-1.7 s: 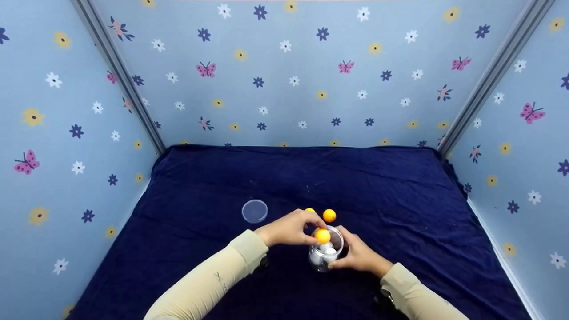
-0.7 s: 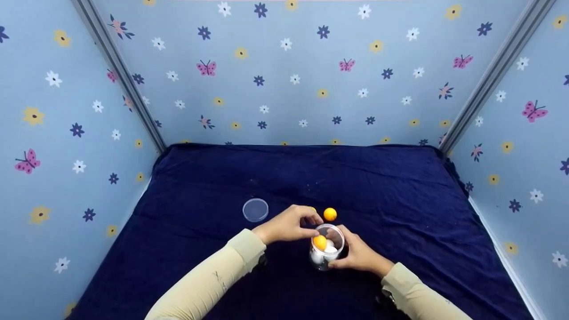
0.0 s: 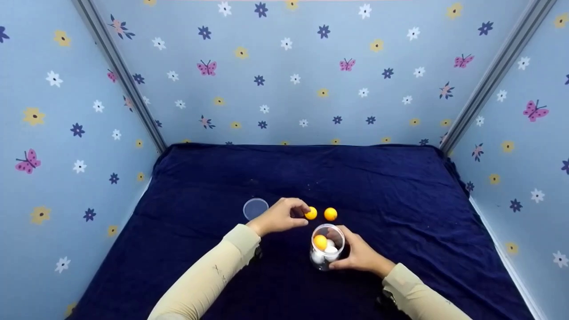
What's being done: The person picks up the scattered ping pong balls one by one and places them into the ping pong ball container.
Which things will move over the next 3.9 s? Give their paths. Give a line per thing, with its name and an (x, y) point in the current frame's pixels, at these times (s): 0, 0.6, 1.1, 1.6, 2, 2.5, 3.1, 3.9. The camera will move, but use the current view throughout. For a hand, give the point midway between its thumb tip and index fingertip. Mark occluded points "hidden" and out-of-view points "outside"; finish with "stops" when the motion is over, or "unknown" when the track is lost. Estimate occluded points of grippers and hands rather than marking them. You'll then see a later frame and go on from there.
left hand: (302, 213) (296, 206) (298, 202) (299, 203) (302, 206) stops

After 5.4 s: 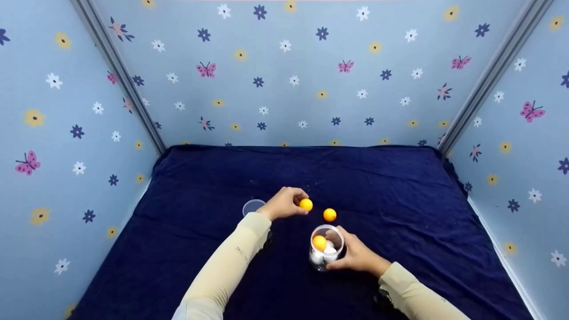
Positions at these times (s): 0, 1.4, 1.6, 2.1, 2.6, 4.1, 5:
orange ping pong ball: (306, 204) (305, 205) (305, 206) (305, 208) (307, 212) (321, 223) (324, 231)
left hand: (302, 202) (301, 203) (301, 203) (300, 205) (303, 209) (316, 220) (319, 227)

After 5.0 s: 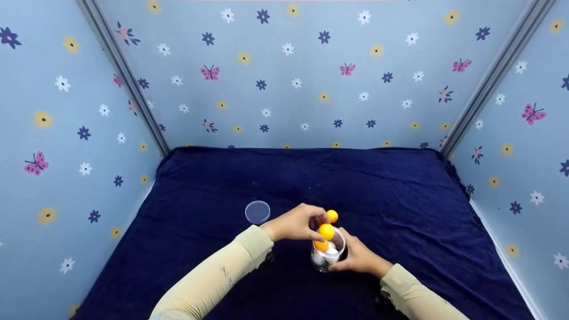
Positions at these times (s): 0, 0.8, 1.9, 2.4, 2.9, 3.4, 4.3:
orange ping pong ball: (326, 232) (326, 239) (324, 251) stops
left hand: (320, 228) (320, 236) (318, 231) (311, 230) (304, 230) (299, 232) (306, 237)
right hand: (322, 247) (322, 248) (322, 248) (321, 247) (323, 246) (324, 248) (332, 237)

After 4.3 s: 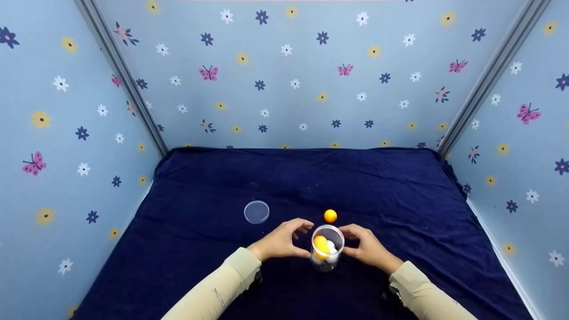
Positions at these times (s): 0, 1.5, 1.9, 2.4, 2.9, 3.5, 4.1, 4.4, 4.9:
left hand: (305, 236) (317, 247) stops
right hand: (331, 236) (335, 217) (333, 214) (330, 211) (328, 211) (324, 210) (323, 211) (324, 208) (327, 203)

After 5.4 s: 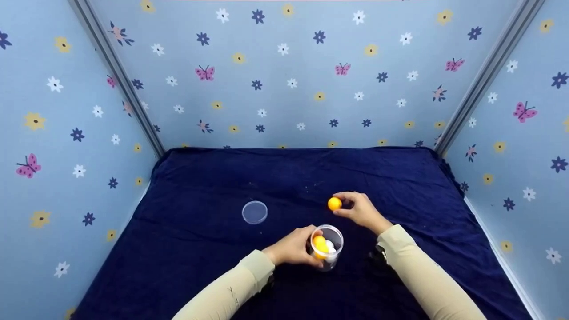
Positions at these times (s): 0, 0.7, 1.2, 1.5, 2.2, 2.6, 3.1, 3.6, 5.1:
orange ping pong ball: (334, 204) (334, 206) (334, 209) (335, 210) (334, 216) (334, 220) (333, 225) (332, 232) (333, 240)
right hand: (327, 200) (327, 202) (327, 206) (327, 207) (327, 214) (326, 218) (326, 223) (325, 229) (326, 236)

